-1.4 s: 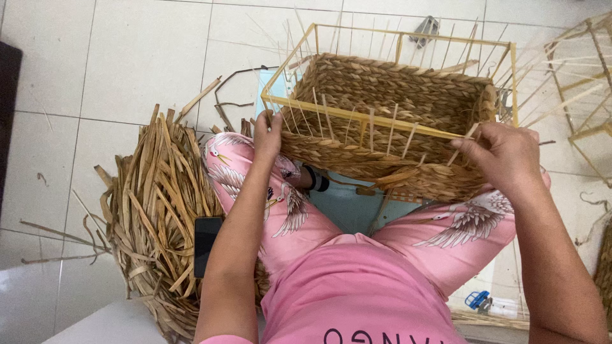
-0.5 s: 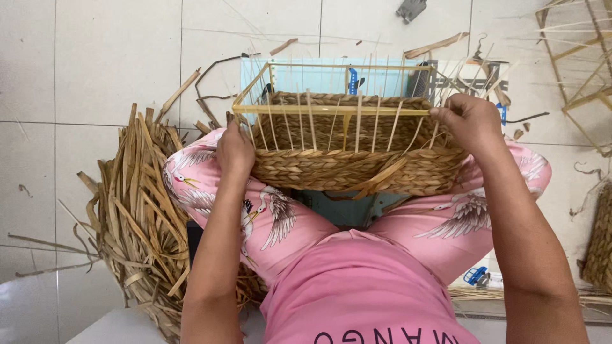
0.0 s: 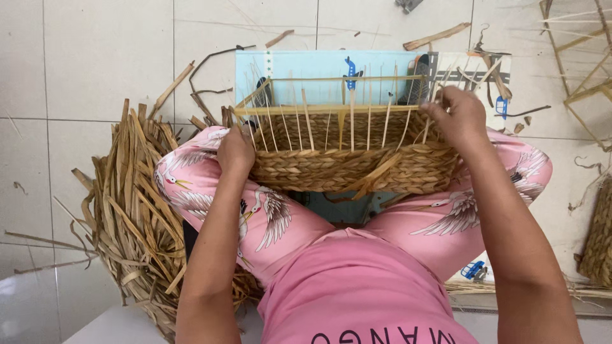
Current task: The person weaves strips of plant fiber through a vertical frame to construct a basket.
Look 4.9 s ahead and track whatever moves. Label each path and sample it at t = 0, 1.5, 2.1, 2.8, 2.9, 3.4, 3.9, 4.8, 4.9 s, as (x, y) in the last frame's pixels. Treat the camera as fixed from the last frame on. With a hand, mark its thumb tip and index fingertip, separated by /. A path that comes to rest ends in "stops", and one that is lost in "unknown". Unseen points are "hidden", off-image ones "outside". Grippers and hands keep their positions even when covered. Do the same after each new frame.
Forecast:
tan fiber weaving strand: (377, 176) (374, 158) (386, 144) (312, 161) (308, 168) (385, 153) (338, 163) (380, 152) (375, 150)
left hand: (244, 133)/(241, 132) (371, 167)/(366, 164) (367, 151)/(366, 144) (373, 146)/(373, 141) (372, 153)/(373, 142) (385, 156)/(386, 146) (390, 190)/(372, 152) (361, 159)/(361, 156) (358, 150)/(354, 151)
right hand: (419, 104)/(438, 104) (402, 142)/(404, 136) (420, 128)/(421, 131) (400, 138)/(402, 133) (404, 141)/(404, 137) (393, 171)/(389, 166) (392, 141)/(398, 143) stops

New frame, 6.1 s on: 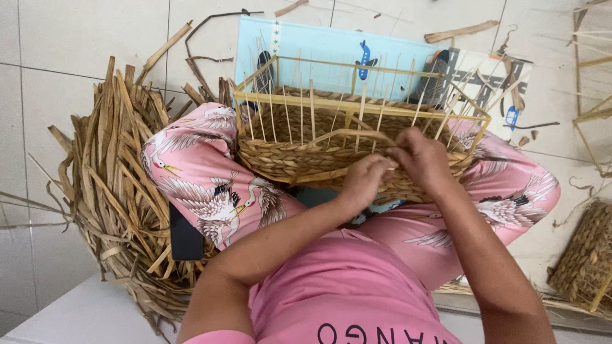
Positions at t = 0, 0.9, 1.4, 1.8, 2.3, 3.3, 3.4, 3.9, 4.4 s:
tan fiber weaving strand: (352, 134) (330, 151) (340, 151) (368, 149) (339, 135) (313, 140) (305, 134) (309, 145) (323, 146)
left hand: (386, 163)/(393, 168) (370, 177)/(366, 160) (364, 172)/(366, 163) (348, 154)/(349, 146) (320, 152)/(316, 141) (373, 163)/(373, 154) (361, 160)/(359, 139) (348, 165)/(351, 158) (364, 178)/(365, 171)
right hand: (392, 148)/(399, 142) (387, 139)/(385, 132) (385, 139)/(384, 133) (384, 141)/(391, 138) (370, 150)/(373, 144) (375, 156)/(373, 149) (377, 157)/(369, 147) (380, 137)/(376, 133) (379, 137)/(377, 134)

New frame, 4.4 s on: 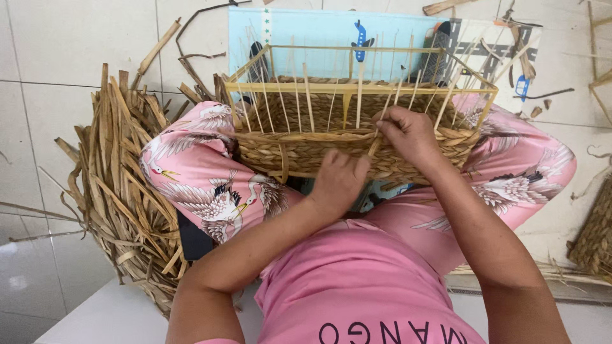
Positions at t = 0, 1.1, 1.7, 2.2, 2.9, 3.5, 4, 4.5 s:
tan fiber weaving strand: (320, 138) (304, 148) (328, 141) (348, 144) (344, 134) (327, 141) (319, 117) (324, 119)
left hand: (363, 169)/(364, 162) (206, 129)/(187, 106) (339, 137)/(351, 152) (336, 146)/(339, 142) (318, 136)/(325, 124) (348, 149)/(352, 143) (339, 122)/(341, 118) (336, 129)/(340, 122)
right hand: (378, 126)/(376, 122) (362, 141)/(365, 136) (366, 141)/(363, 133) (358, 134)/(355, 128) (362, 126)/(368, 126) (361, 142)/(362, 136) (351, 131)/(353, 125) (348, 141)/(346, 136)

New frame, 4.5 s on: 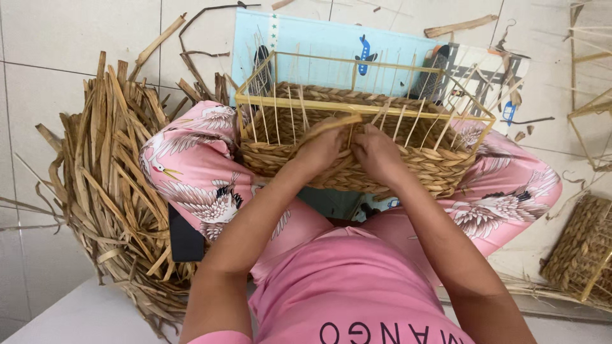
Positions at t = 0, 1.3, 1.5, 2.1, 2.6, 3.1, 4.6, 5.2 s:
partly woven rectangular basket: (361, 130) (360, 127) (366, 132) (391, 119) (410, 128) (403, 123) (392, 120) (394, 117)
tan fiber weaving strand: (332, 123) (313, 144) (321, 150) (273, 125) (324, 125) (365, 127) (337, 109) (330, 122)
left hand: (343, 133)/(346, 127) (287, 139)/(285, 133) (314, 159)/(314, 153) (174, 133)/(178, 128) (313, 134)/(286, 115) (353, 140)/(352, 128) (359, 150)/(367, 135) (385, 149)/(385, 150)
right hand: (354, 146)/(351, 141) (298, 171)/(295, 170) (292, 206)/(279, 200) (392, 111)/(394, 112) (412, 113)/(419, 109) (396, 114)/(403, 111) (376, 128)/(382, 124) (375, 135)/(379, 128)

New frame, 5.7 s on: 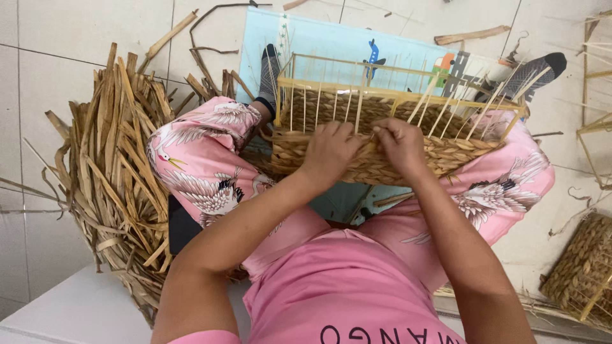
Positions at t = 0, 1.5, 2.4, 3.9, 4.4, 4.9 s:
tan fiber weaving strand: (292, 137) (318, 99) (280, 133) (304, 114) (295, 130) (302, 138)
left hand: (355, 148)/(357, 141) (353, 133)/(354, 127) (333, 138)/(336, 132) (344, 135)/(346, 133) (337, 147)/(335, 138) (246, 140)/(249, 139)
right hand: (376, 130)/(374, 127) (368, 135)/(370, 130) (367, 129)/(364, 124) (356, 142)/(358, 137) (350, 137)/(355, 135) (361, 127)/(362, 124)

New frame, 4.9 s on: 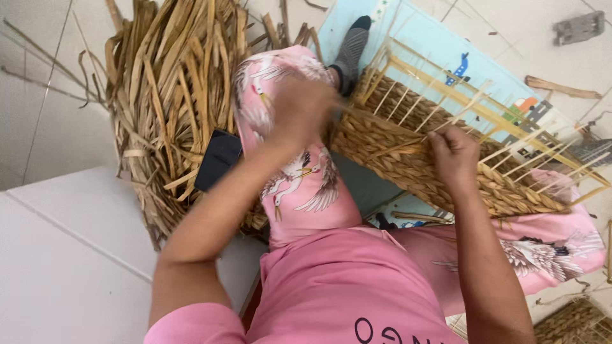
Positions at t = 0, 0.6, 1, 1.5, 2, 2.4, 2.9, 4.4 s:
partly woven rectangular basket: (454, 141) (453, 151) (464, 154) (461, 148) (462, 149) (464, 145) (464, 145) (483, 156)
black smartphone: (219, 161) (227, 141) (174, 148) (186, 152) stops
tan fiber weaving strand: (373, 122) (367, 106) (373, 115) (369, 111) (371, 112) (364, 115) hidden (353, 116)
long golden fiber strip: hidden hidden hidden hidden (238, 102) (215, 47) (496, 130) (358, 128)
left hand: (327, 103)/(329, 102) (241, 158)/(204, 132) (197, 150)/(156, 148) (208, 119)/(180, 112) (244, 126)/(232, 123) (228, 69)/(222, 69) (413, 121)/(430, 109) (407, 171)/(421, 155)
right hand: (431, 134)/(432, 132) (441, 134)/(442, 137) (451, 142)/(453, 143) (452, 138)/(453, 142) (454, 139)/(455, 145) (485, 131)/(486, 134) (589, 161)/(577, 171) (433, 137)/(434, 142)

